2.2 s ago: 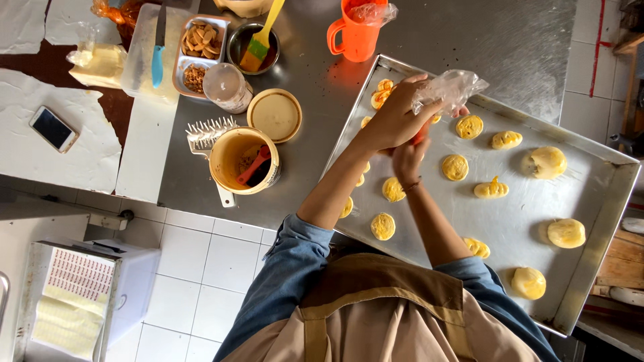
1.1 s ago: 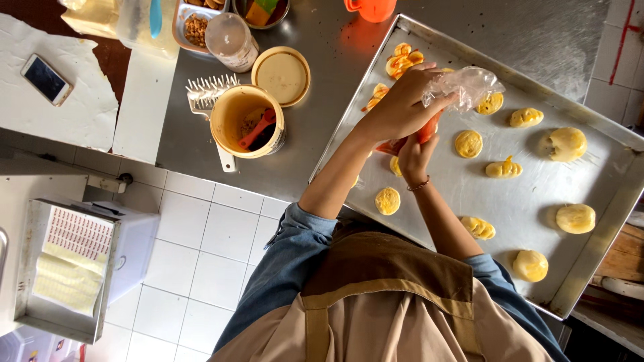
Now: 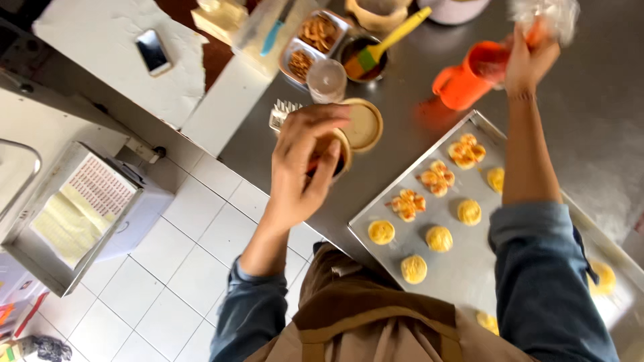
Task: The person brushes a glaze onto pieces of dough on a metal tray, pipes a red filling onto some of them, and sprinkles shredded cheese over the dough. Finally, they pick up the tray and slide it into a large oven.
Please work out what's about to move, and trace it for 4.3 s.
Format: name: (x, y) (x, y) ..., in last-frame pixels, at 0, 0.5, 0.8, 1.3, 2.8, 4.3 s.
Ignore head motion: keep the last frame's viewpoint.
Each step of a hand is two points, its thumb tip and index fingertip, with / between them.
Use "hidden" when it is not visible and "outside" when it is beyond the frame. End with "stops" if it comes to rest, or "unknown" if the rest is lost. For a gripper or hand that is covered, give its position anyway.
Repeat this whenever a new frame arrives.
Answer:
clear piping bag of red sauce: (537, 30) (504, 22) stops
left hand: (346, 156)/(358, 136) (447, 238)/(483, 233) (340, 30)/(352, 6) (310, 68)/(318, 52) (389, 211)/(394, 208) (383, 228)/(387, 222)
right hand: (524, 22)/(519, 29) (505, 76)/(579, 64) (511, 108)/(583, 102) (524, 118)/(566, 110) (575, 279)/(599, 284) (578, 301)/(593, 301)

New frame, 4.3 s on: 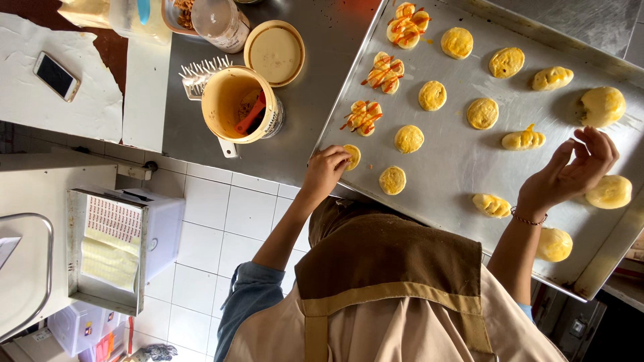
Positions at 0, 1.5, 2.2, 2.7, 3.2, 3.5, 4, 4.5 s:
left hand: (349, 162)/(350, 155) (174, 26)/(164, 4) (191, 41)/(178, 13) (154, 15)/(153, 11) outside (447, 35)/(446, 35) (451, 54)/(451, 52) (443, 70)/(443, 67)
right hand: (571, 140)/(588, 133) (547, 136)/(549, 132) (541, 136)/(548, 132) (556, 143)/(565, 141) (565, 156)/(578, 150) (592, 207)/(606, 204) (600, 227)/(614, 220) (603, 225)/(614, 223)

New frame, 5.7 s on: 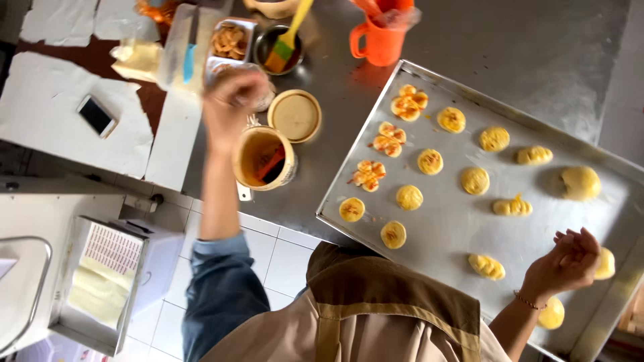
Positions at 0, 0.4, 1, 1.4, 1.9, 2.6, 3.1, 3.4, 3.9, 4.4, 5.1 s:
left hand: (266, 91)/(264, 81) (225, 94)/(218, 76) (221, 83)/(220, 80) (220, 57)/(223, 54) (498, 122)/(500, 121) (497, 135)/(499, 132) (475, 179)/(483, 175) (469, 179)/(482, 176) (219, 70)/(216, 57) (222, 96)/(223, 79) (203, 77)/(201, 75)
right hand: (574, 238)/(577, 232) (542, 222)/(547, 219) (550, 225)/(552, 224) (572, 238)/(580, 234) (600, 287)/(612, 286) (610, 307)/(623, 309) (606, 307)/(621, 307) (606, 309)/(620, 303) (570, 234)/(577, 226) (561, 229)/(564, 226) (561, 229)/(566, 227)

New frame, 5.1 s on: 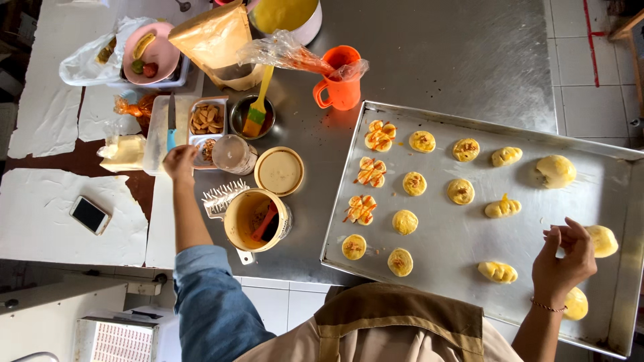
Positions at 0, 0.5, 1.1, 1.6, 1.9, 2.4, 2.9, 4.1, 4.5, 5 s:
clear piping bag of red sauce: (296, 57) (296, 57) (296, 57) (296, 57) (296, 57) (296, 57) (296, 57) hidden (459, 99) (460, 109)
left hand: (193, 145)/(191, 144) (295, 137)/(292, 127) (471, 176)/(470, 174) (477, 190)/(479, 188) (440, 205)/(441, 201) (416, 222)/(421, 212) (403, 217)/(399, 213) (434, 5)/(420, 21) (490, 87)/(487, 101) (491, 97)/(485, 112)
right hand: (557, 231)/(561, 228) (567, 231)/(576, 224) (615, 270)/(629, 264) (625, 281)/(635, 276) (616, 268)/(628, 262) (589, 254)/(598, 248) (575, 241)/(581, 235) (409, 58)/(433, 23) (461, 102)/(457, 116) (467, 111)/(459, 111)

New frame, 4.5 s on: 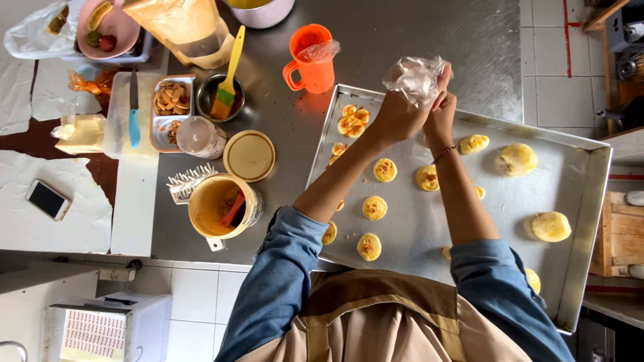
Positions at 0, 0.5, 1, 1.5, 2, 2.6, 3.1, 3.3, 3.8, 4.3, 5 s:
clear piping bag of red sauce: (419, 88) (421, 98) (430, 108) (429, 123) (426, 157) (432, 180) (439, 201) (440, 206) (452, 208) (488, 147) (505, 135)
left hand: (443, 80)/(441, 93) (445, 89)/(441, 104) (449, 100)/(451, 107) (447, 115)/(442, 130) (451, 136)/(445, 151) (442, 164)/(446, 174) (452, 180)/(444, 197) (451, 185)/(446, 200) (467, 186)/(463, 196) (519, 129)/(518, 135) (521, 124)/(519, 130)
right hand: (424, 90)/(420, 104) (430, 99)/(423, 98) (430, 116)/(431, 120) (427, 142)/(428, 135) (418, 171)/(418, 159) (425, 187)/(416, 187) (408, 209)/(399, 226) (411, 214)/(402, 235) (432, 215)/(420, 216) (491, 159)/(481, 145) (527, 141)/(525, 120)

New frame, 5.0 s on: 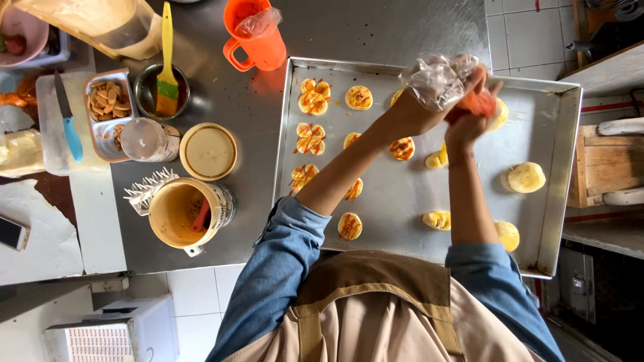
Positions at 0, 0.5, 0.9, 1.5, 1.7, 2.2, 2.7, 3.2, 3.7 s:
clear piping bag of red sauce: (461, 97) (453, 86) (474, 88) (489, 110) (495, 126) (493, 151) (508, 195) (513, 214) (439, 137)
left hand: (473, 84)/(473, 90) (468, 82)/(484, 61) (482, 83)/(501, 63) (504, 102)/(517, 93) (518, 117)/(523, 117) (535, 133)/(530, 145) (550, 177)/(545, 183) (543, 202)/(537, 208) (449, 123)/(460, 114)
right hand: (487, 98)/(482, 75) (470, 77)/(454, 77) (514, 70)/(489, 85) (530, 106)/(507, 92) (528, 129)/(517, 107) (511, 165)/(484, 160) (509, 210)/(490, 209) (514, 236)/(487, 233) (423, 157)/(417, 170)

